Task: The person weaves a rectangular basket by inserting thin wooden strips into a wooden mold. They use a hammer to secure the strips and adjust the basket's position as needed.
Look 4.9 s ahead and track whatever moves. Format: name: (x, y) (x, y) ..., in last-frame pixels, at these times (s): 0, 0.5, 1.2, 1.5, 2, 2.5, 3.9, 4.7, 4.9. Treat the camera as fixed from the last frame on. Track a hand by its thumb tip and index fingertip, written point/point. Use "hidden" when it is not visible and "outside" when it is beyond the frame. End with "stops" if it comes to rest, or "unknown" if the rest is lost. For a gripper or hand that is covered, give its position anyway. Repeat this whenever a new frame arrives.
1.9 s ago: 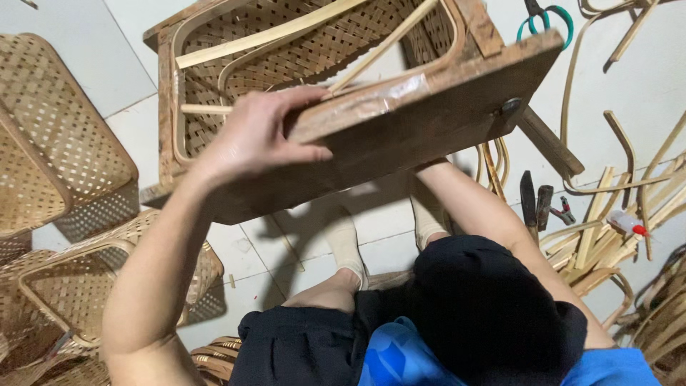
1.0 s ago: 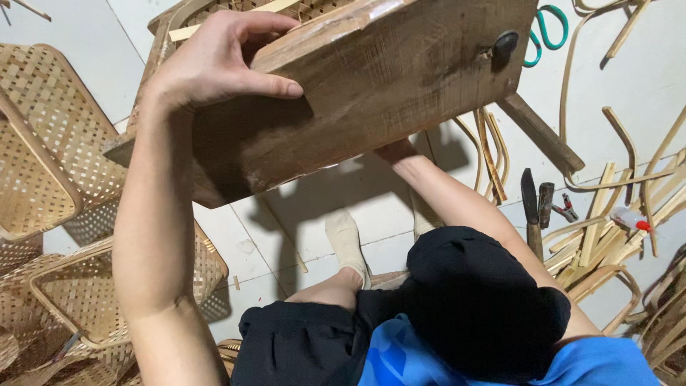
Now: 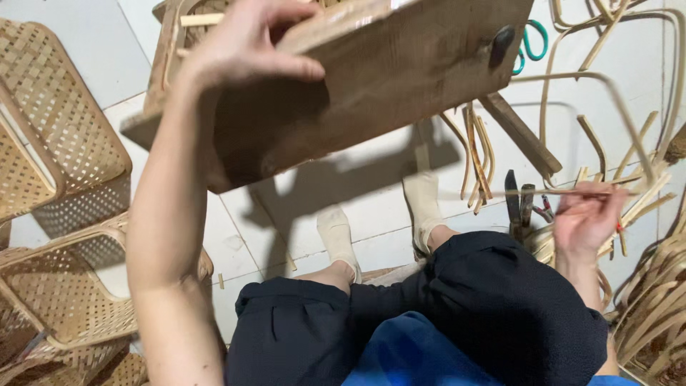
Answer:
wooden mold with woven basket: (327, 64) (322, 98) (342, 105) (348, 105) (346, 109) (345, 109) (338, 108) (347, 102) (349, 102)
bent bamboo rim loop: (584, 129) (580, 86) (520, 58) stops
left hand: (319, 85)/(320, 18) (359, 184)/(362, 145) (338, 181)/(342, 175) (336, 182)/(342, 176) (330, 183)/(336, 180) (337, 177)/(331, 182) (295, 216)/(270, 203) (360, 199)/(344, 166) (362, 197)/(349, 162)
right hand: (614, 190)/(587, 201) (541, 168)/(519, 168) (382, 161)/(364, 165) (381, 163)/(361, 163) (378, 166)/(372, 159) (379, 165)/(387, 168) (351, 174)/(353, 168) (365, 165)/(359, 163) (389, 153)/(372, 151)

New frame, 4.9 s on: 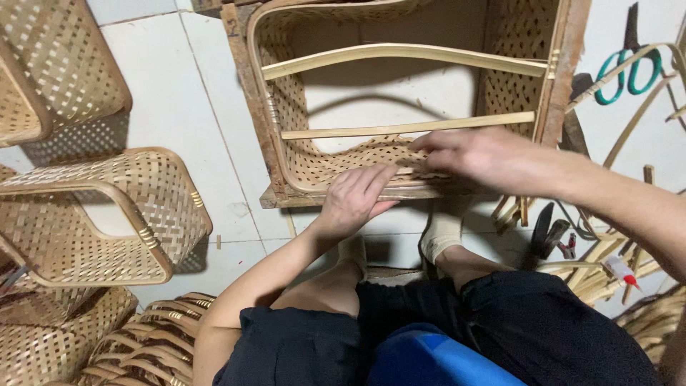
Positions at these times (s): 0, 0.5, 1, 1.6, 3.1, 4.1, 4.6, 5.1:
wooden mold with woven basket: (407, 94) (393, 94) (388, 98) (392, 106) (383, 101) (382, 86) (386, 94) (377, 95)
short curved bamboo strip: hidden hidden hidden hidden hidden (543, 124) (623, 135) (485, 125)
left hand: (396, 205)/(391, 165) (396, 205)/(395, 166) (395, 203)/(392, 173) (377, 199)/(399, 175) (408, 202)/(404, 172) (411, 198)/(407, 171) (414, 201)/(411, 172) (419, 202)/(416, 170)
right hand: (443, 169)/(423, 161) (462, 193)/(450, 163) (456, 196)/(444, 173) (448, 198)/(433, 179) (461, 188)/(452, 170) (545, 103)/(560, 99) outside/(683, 51) outside/(507, 0)

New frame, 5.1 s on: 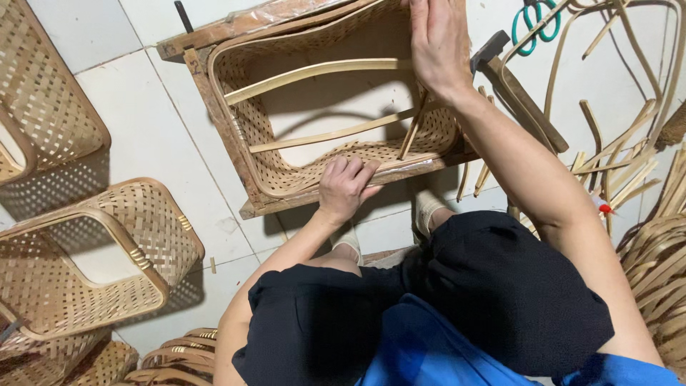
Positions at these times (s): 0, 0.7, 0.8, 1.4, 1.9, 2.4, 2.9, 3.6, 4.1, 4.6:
wooden mold with woven basket: (327, 102) (330, 101) (330, 99) (334, 96) (336, 96) (336, 96) (343, 93) (350, 108) (335, 90) (327, 93)
short curved bamboo strip: (418, 107) (419, 107) (422, 106) (422, 107) (423, 108) (422, 84) stops
short curved bamboo strip: hidden hidden hidden hidden hidden hidden (506, 121) (410, 137) (382, 109) (375, 118)
left hand: (384, 190)/(375, 161) (382, 189)/(374, 160) (384, 186)/(374, 155) (351, 10)/outside (359, 12)/(352, 3) (351, 130)/(346, 111) (371, 190)/(351, 163) (370, 191)/(353, 170) (368, 195)/(351, 167) (317, 27)/(311, 13)
right hand: outside/(411, 6) (404, 6)/(400, 21) (400, 5)/(394, 17) (394, 9)/(394, 1) (405, 16)/(397, 16) (518, 36)/(517, 42) (508, 88)/(510, 85) outside/(393, 2) (364, 0)/outside (359, 24)/(361, 24)

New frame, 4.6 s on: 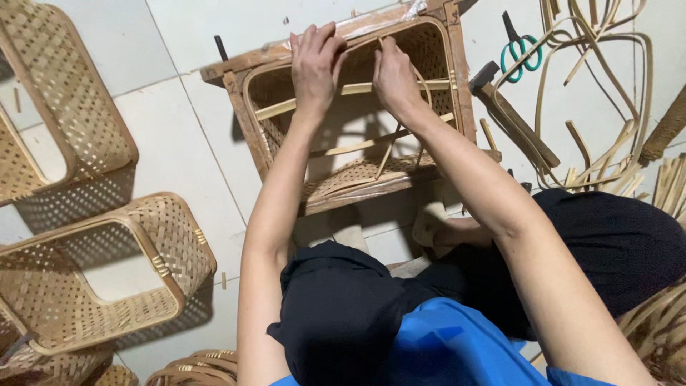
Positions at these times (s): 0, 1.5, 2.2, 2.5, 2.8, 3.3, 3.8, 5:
wooden mold with woven basket: (352, 107) (361, 112) (361, 108) (364, 105) (364, 102) (371, 101) (348, 95) (357, 92)
short curved bamboo strip: (397, 123) (394, 92) stops
short curved bamboo strip: hidden hidden (486, 174) (487, 165) (510, 167) (631, 95) (374, 65) (361, 110)
left hand: (347, 52)/(343, 41) (321, 64)/(316, 58) (333, 66)/(323, 55) (332, 63)/(325, 51) (331, 60)/(325, 48) (331, 60)/(324, 51) (318, 49)/(309, 38) (310, 39)/(308, 29)
right hand: (382, 50)/(382, 51) (466, 133)/(467, 134) (482, 158)/(474, 136) (481, 175)/(486, 176) (514, 174)/(514, 175) (650, 63)/(650, 52) outside (324, 48)/(328, 57)

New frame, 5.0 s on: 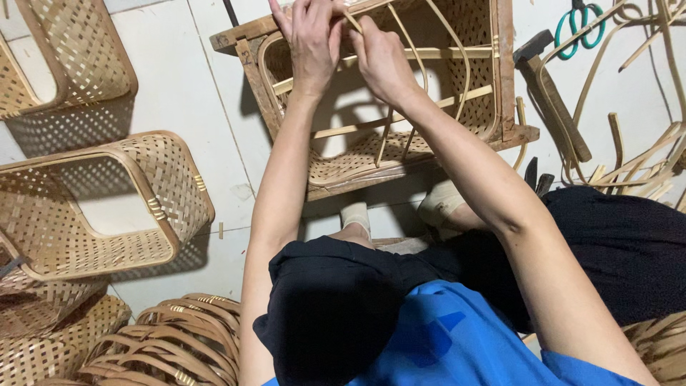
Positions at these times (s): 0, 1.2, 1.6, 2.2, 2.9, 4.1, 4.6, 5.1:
wooden mold with woven basket: (384, 86) (376, 89) (390, 93) (389, 88) (386, 90) (383, 84) (381, 104) (388, 96)
hammer with wooden handle: (550, 96) (550, 96) (550, 96) (550, 96) (550, 96) (550, 96) (550, 96) (552, 78)
short curved bamboo strip: (386, 107) (386, 110) (400, 95) stops
short curved bamboo strip: hidden hidden hidden (591, 111) (367, 111) (373, 109) (369, 103) (369, 103)
left hand: (341, 19)/(342, 8) (340, 25)/(340, 20) (325, 38)/(325, 35) (324, 42)/(320, 36) (321, 39)/(314, 32) (313, 41)/(328, 19) (267, 86)/(272, 49) (278, 94)/(234, 75)
right hand: (356, 33)/(358, 43) (369, 40)/(372, 41) (561, 65)/(564, 62) (615, 5)/outside (341, 36)/(339, 15) (345, 49)/(339, 36) (539, 97)/(552, 83) (549, 92)/(561, 79)

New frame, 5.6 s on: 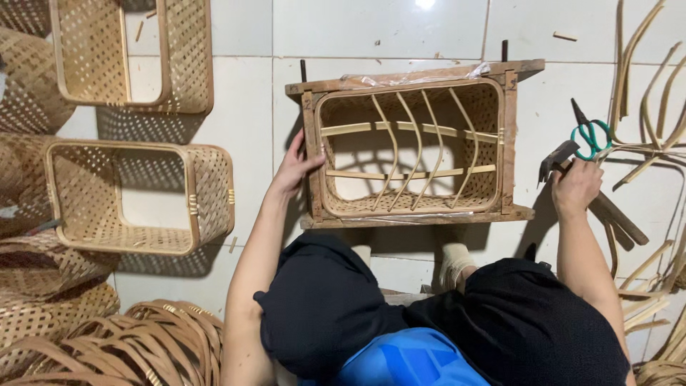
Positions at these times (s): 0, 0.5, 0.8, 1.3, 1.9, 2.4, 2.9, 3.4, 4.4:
hammer with wooden handle: (590, 193) (639, 146) (468, 141) (388, 151) (398, 184) (411, 107) (463, 112) (575, 159) (523, 227)
left hand: (324, 158)/(307, 128) (330, 190)/(310, 146) (332, 192)/(312, 149) (337, 202)/(314, 154) (337, 202)/(315, 155) (326, 121)/(317, 87) (334, 103)/(372, 90) (300, 94)/(300, 75) (294, 148)/(290, 132)
right hand: (556, 171)/(578, 160) (622, 140)/(620, 133) (445, 140)/(432, 124) (353, 152)/(337, 127) (368, 184)/(334, 173) (380, 91)/(363, 71) (440, 99)/(420, 80) (567, 162)/(571, 147) (507, 170)/(508, 159)

